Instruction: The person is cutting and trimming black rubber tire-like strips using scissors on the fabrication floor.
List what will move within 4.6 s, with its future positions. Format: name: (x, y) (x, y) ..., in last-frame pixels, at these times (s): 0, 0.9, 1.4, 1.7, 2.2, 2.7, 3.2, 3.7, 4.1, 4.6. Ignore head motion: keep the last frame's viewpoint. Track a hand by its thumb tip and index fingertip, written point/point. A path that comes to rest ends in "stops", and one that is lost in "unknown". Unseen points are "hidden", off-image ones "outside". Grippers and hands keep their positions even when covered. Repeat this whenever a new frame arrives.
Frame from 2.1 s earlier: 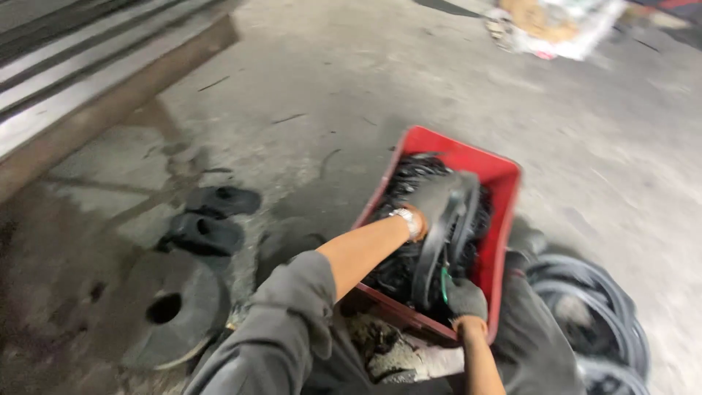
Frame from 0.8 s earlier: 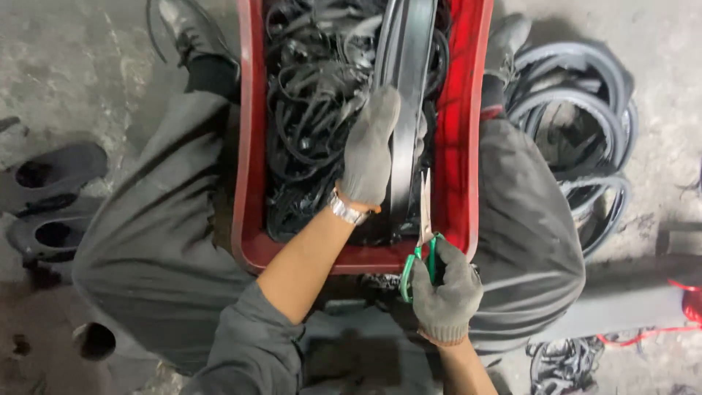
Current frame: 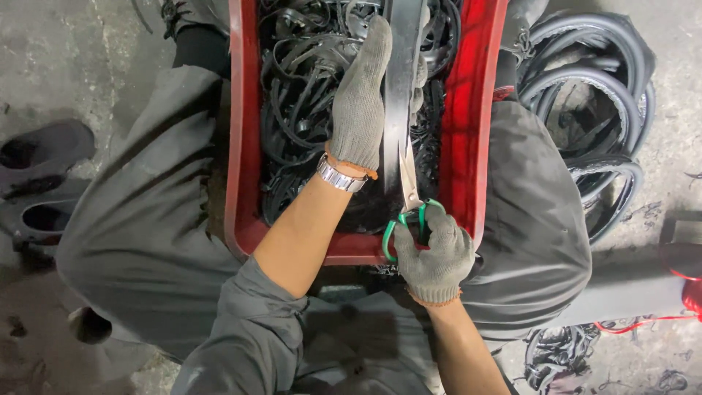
black rubber ring: (400, 77) (398, 86) (397, 89) (400, 90) (407, 87) (411, 81) (386, 87) (397, 64) (396, 84) (405, 85)
green-handled scissors: (411, 200) (414, 202) (414, 199) (414, 197) (418, 177) (424, 148) (408, 197) (408, 197) (403, 199) (411, 178)
left hand: (375, 30)/(423, 24) (378, 32)/(423, 38) (378, 39)/(421, 56) (382, 40)/(416, 67) (390, 57)/(425, 51) (390, 66)/(413, 50) (360, 16)/(407, 34) (370, 1)/(415, 36) (374, 66)/(404, 82) (386, 83)/(391, 62)
right hand: (398, 223)/(424, 206) (401, 225)/(427, 208) (402, 224)/(425, 206) (401, 223)/(425, 204) (406, 204)/(425, 186) (410, 180)/(432, 170) (403, 225)/(425, 207) (397, 224)/(420, 207) (394, 223)/(418, 206) (402, 203)/(421, 192)

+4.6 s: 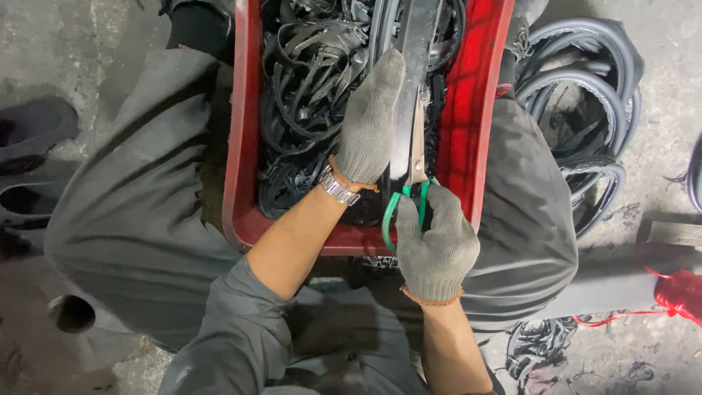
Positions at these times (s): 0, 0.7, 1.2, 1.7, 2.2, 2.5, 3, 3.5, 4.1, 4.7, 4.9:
black rubber ring: (412, 77) (413, 70) (408, 47) (406, 53) (402, 74) (401, 77) (403, 78) (403, 74) (408, 85) stops
green-handled scissors: (417, 172) (430, 131) (429, 158) (407, 183) (404, 192) (401, 192) (407, 183) (414, 165) (421, 189) (409, 209) (413, 204)
left hand: (395, 74)/(398, 52) (396, 74)/(398, 58) outside outside (384, 42)/(420, 41) (382, 47)/(419, 43) (382, 52)/(416, 46) (387, 55)/(423, 41) (379, 38)/(412, 29) (383, 68)/(412, 69) (383, 75)/(404, 66)
right hand: (406, 197)/(426, 186) (416, 159)/(438, 157) (419, 186)/(443, 175) (400, 208)/(422, 192) (391, 212)/(415, 200) (388, 216)/(414, 201) (390, 206)/(418, 189) (401, 186)/(423, 177) (419, 211)/(432, 201) (398, 231)/(420, 218) (400, 226)/(423, 215)

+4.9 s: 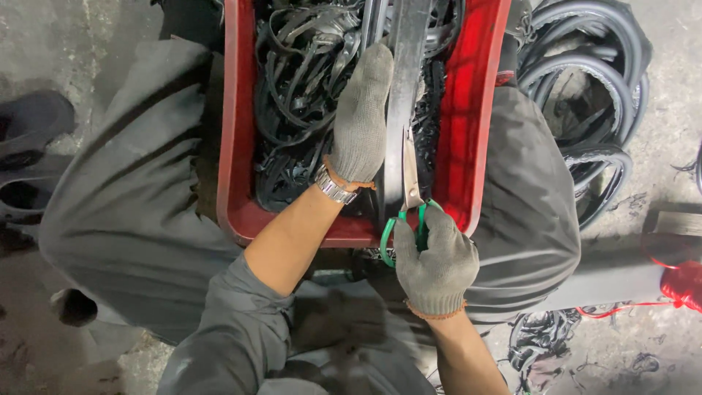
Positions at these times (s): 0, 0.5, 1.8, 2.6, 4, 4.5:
black rubber ring: (403, 77) (397, 79) (432, 45) (391, 60) (405, 72) (403, 64)
green-handled scissors: (412, 196) (410, 183) (435, 192) (403, 171) (421, 174) (419, 131)
left hand: (379, 64)/(402, 54) (375, 68)/(391, 54) (427, 7)/outside (365, 43)/(382, 28) (381, 83)/(387, 56) (384, 75)/(388, 54)
right hand: (399, 220)/(423, 208) (398, 208)/(420, 196) (428, 214)/(435, 201) (392, 195)/(417, 178) (409, 197)/(432, 186) (408, 157)/(430, 155)

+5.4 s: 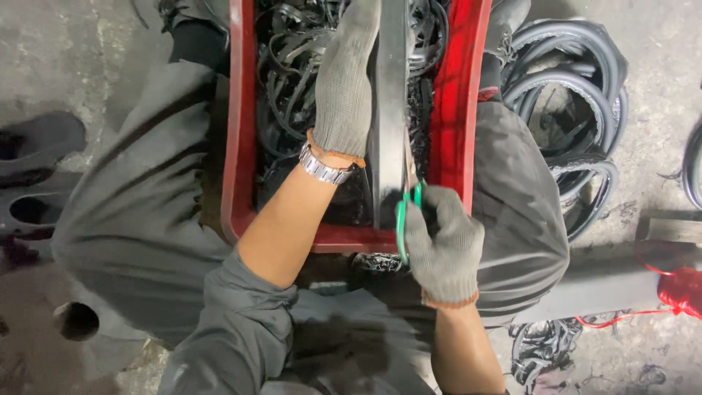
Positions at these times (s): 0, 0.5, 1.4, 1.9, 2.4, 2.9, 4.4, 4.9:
black rubber ring: (391, 88) (409, 79) (384, 98) (381, 97) (384, 96) (389, 94) (378, 89) (382, 95)
green-handled scissors: (411, 182) (415, 232) (400, 199) (398, 190) (398, 194) (401, 166) (394, 210) (391, 201)
left hand: (363, 31)/outside (383, 34)/(417, 39) (360, 85)/(390, 79) (361, 87)/(383, 75) (366, 96)/(370, 69) (372, 92)/(382, 74) (359, 80)/(359, 48) (362, 86)/(366, 62)
right hand: (411, 200)/(422, 195) (418, 255)/(421, 234) (389, 225)/(411, 207) (388, 213)/(409, 204) (389, 219)/(410, 202) (387, 191)/(408, 188) (397, 233)/(405, 218) (381, 227)/(404, 208)

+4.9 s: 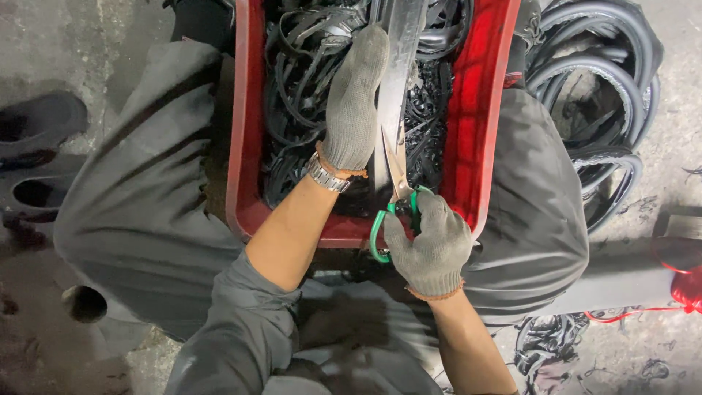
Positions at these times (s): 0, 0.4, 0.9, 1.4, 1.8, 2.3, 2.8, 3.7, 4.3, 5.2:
black rubber ring: (395, 72) (388, 71) (413, 76) (412, 80) (411, 75) (417, 79) (415, 74) (433, 50) (404, 72) (424, 78)
green-handled scissors: (400, 188) (396, 180) (425, 151) (414, 197) (421, 154) (417, 192) (431, 130) (439, 174) (411, 214) (425, 187)
left hand: (373, 61)/(379, 35) (370, 57)/(385, 38) (392, 87)/(394, 56) (391, 76)/(395, 46) (392, 75)/(392, 46) (397, 83)/(399, 53) (403, 78)/(402, 52) (409, 4)/outside (385, 41)/(392, 15) (407, 67)/(414, 41)
right hand: (389, 215)/(414, 196) (383, 205)/(408, 189) (411, 177)/(430, 172) (403, 222)/(424, 205) (406, 180)/(429, 171) (408, 213)/(427, 198) (417, 157)/(439, 158) (446, 182)/(432, 185) (403, 238)/(418, 223) (408, 209)/(436, 199)

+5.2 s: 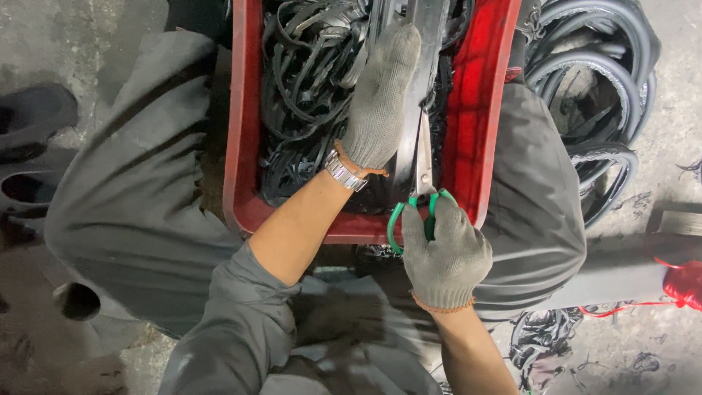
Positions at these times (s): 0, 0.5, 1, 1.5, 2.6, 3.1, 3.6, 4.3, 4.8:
black rubber ring: (421, 75) (415, 77) (400, 76) (413, 77) (447, 78) (441, 81) (432, 82) (445, 78) (432, 79)
green-handled scissors: (423, 184) (441, 157) (487, 186) (430, 209) (453, 159) (456, 215) (439, 196) (451, 164) (447, 187)
left hand: (405, 63)/(411, 36) (400, 65)/(408, 43) (382, 48)/(397, 26) (396, 74)/(403, 43) (431, 78)/(440, 65) (427, 81)/(443, 74) (420, 78)/(433, 63) (433, 78)/(441, 70) (421, 80)/(439, 68)
right hand: (406, 207)/(434, 197) (437, 181)/(444, 176) (496, 179)/(482, 177) (429, 233)/(441, 217) (435, 185)/(455, 182) (458, 234)/(465, 224) (424, 222)/(451, 211) (428, 194)/(455, 187) (439, 218)/(460, 205)

